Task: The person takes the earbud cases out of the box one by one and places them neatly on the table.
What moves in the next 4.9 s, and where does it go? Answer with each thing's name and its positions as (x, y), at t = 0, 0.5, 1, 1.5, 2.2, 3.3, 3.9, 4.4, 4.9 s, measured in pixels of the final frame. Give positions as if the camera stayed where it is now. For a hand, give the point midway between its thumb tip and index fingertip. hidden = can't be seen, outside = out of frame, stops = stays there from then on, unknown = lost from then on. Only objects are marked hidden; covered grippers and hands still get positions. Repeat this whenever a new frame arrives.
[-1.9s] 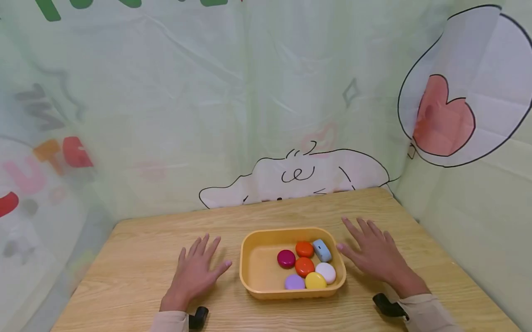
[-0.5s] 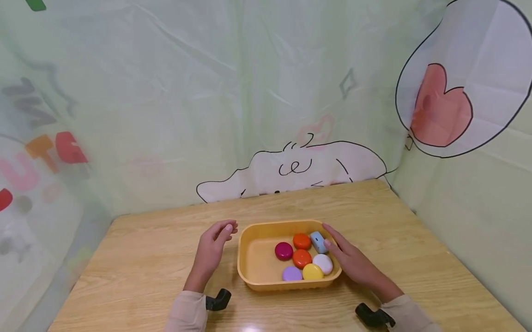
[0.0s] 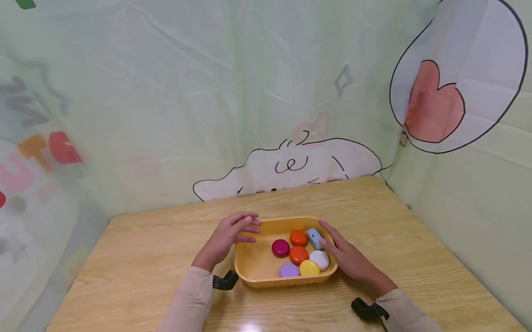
magenta round earbud case: (280, 248) (280, 248) (280, 248) (280, 248) (280, 252) (284, 244) (279, 233) (275, 232) (267, 226)
left hand: (268, 217) (287, 223) (290, 237) (291, 244) (294, 252) (298, 244) (294, 233) (290, 232) (282, 226)

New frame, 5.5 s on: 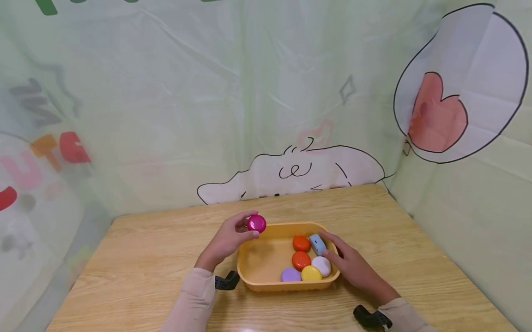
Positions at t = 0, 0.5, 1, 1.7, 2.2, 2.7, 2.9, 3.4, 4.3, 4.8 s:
magenta round earbud case: (257, 223) (239, 227) (223, 236) (207, 245) (197, 247) (191, 251) stops
left hand: (271, 223) (255, 225) (238, 235) (222, 243) (210, 245) (204, 249) (204, 250) (201, 250) (209, 237) (223, 234)

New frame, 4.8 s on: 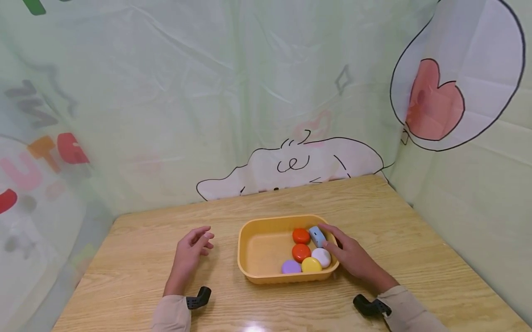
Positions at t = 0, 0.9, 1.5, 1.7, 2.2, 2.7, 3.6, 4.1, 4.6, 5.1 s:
left hand: (223, 229) (264, 218) (288, 221) (296, 224) (308, 237) (309, 243) (313, 253) stops

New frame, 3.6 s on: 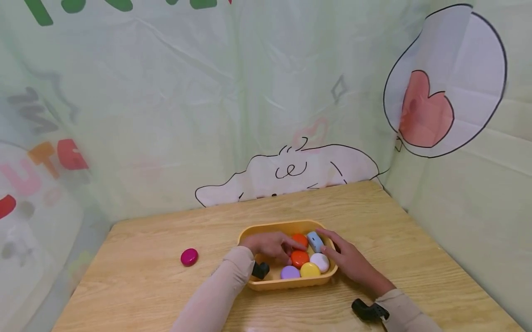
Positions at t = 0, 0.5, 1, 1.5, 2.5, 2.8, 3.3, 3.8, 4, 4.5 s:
orange round earbud case: (300, 259) (299, 259) (300, 259) (297, 258) (296, 245) (295, 241) (286, 234) (268, 233) (263, 230) (246, 226)
left hand: (311, 257) (311, 258) (311, 258) (308, 258) (308, 249) (308, 243) (301, 237) (283, 235) (277, 231) (261, 226)

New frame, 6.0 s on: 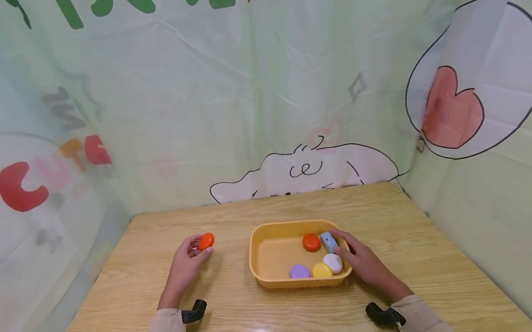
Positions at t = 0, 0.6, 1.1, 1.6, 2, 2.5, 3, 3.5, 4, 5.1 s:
orange round earbud case: (206, 242) (186, 247) (185, 252) (188, 253) stops
left hand: (221, 241) (199, 246) (198, 251) (201, 252) (203, 252) (203, 250) (208, 234) (246, 219) (283, 223) (314, 252)

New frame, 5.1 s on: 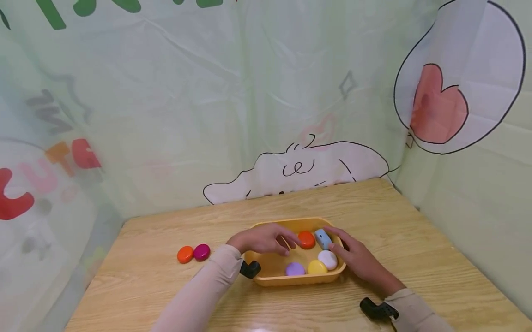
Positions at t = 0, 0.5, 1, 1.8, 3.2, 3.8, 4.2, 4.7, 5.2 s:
lavender round earbud case: (295, 269) (295, 269) (295, 270) (297, 268) (291, 233) (282, 233) (267, 230) (250, 236) (236, 248)
left hand: (307, 250) (311, 261) (308, 268) (308, 270) (305, 235) (296, 233) (280, 232) (263, 235) (250, 248)

